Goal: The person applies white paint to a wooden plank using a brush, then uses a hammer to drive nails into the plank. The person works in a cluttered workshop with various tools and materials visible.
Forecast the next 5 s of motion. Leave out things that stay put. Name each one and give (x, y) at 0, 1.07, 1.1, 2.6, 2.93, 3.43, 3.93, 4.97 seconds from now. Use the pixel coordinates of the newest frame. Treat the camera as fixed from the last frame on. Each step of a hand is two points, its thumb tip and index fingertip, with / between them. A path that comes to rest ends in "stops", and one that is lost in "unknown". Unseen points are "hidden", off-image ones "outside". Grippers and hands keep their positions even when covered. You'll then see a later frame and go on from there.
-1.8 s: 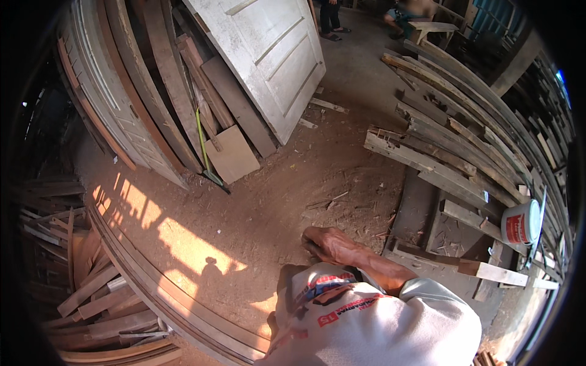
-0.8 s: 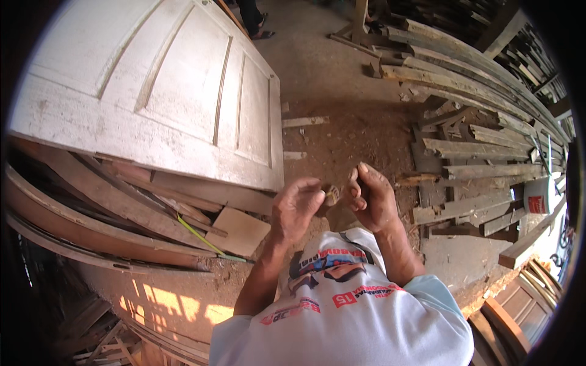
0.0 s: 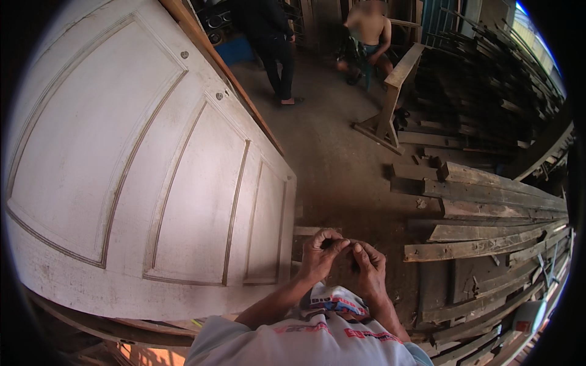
left hand: (344, 239)/(340, 236) (289, 64)/(287, 63) (286, 65)/(284, 64) (228, 45)/(228, 46) (222, 47)/(222, 49) (204, 44)/(207, 47) (196, 41)/(200, 42) (173, 44)/(174, 45)
right hand: (357, 243)/(345, 241) (296, 56)/(291, 61) (294, 56)/(289, 61) (226, 41)/(225, 43) (215, 45)/(215, 47) (205, 43)/(204, 46) (199, 41)/(199, 43) (173, 41)/(173, 44)

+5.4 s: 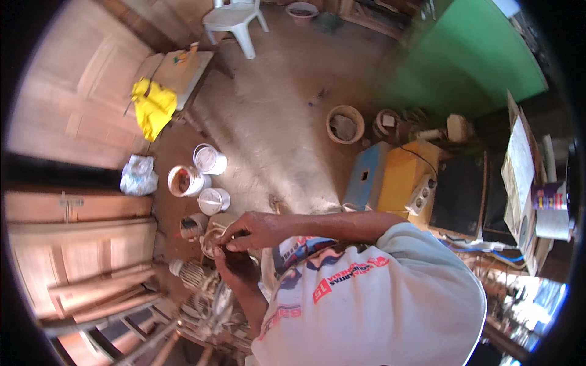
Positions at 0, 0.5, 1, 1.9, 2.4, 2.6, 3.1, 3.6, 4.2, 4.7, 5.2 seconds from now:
left hand: (215, 251)/(226, 235) (203, 109)/(211, 109) (231, 33)/(237, 35) (217, 2)/(220, 3) outside outside outside outside outside outside (344, 5)/(339, 8)
right hand: (233, 252)/(221, 245) (215, 104)/(208, 102) (242, 27)/(237, 28) outside outside outside outside outside outside outside outside/(340, 2)

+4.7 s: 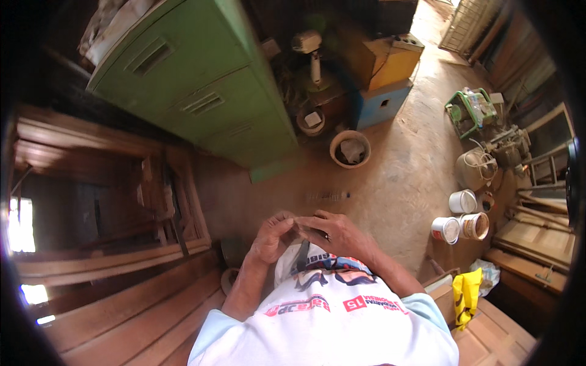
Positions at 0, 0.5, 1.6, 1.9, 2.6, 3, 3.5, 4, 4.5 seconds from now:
left hand: (289, 220)/(295, 221) (330, 162)/(339, 165) (474, 112)/(475, 114) (479, 90)/(477, 91) (486, 56)/(485, 57) (476, 30)/(481, 37) (458, 7)/(467, 15) (470, 11)/(478, 19) (486, 12)/(490, 20)
right hand: (305, 235)/(301, 221) (344, 175)/(342, 161) (486, 121)/(480, 113) (488, 94)/(483, 90) (496, 57)/(492, 56) (484, 43)/(481, 42) (470, 19)/(469, 20) (484, 23)/(481, 23) (492, 26)/(493, 27)

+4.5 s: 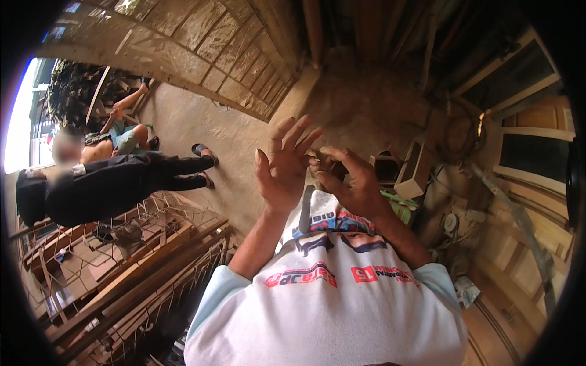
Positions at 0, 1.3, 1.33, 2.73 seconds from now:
left hand: (253, 152)/(293, 117) (375, 7)/outside (375, 5)/outside outside
right hand: (319, 176)/(323, 152) (374, 16)/(365, 18) (375, 16)/(366, 16) outside/(298, 9)

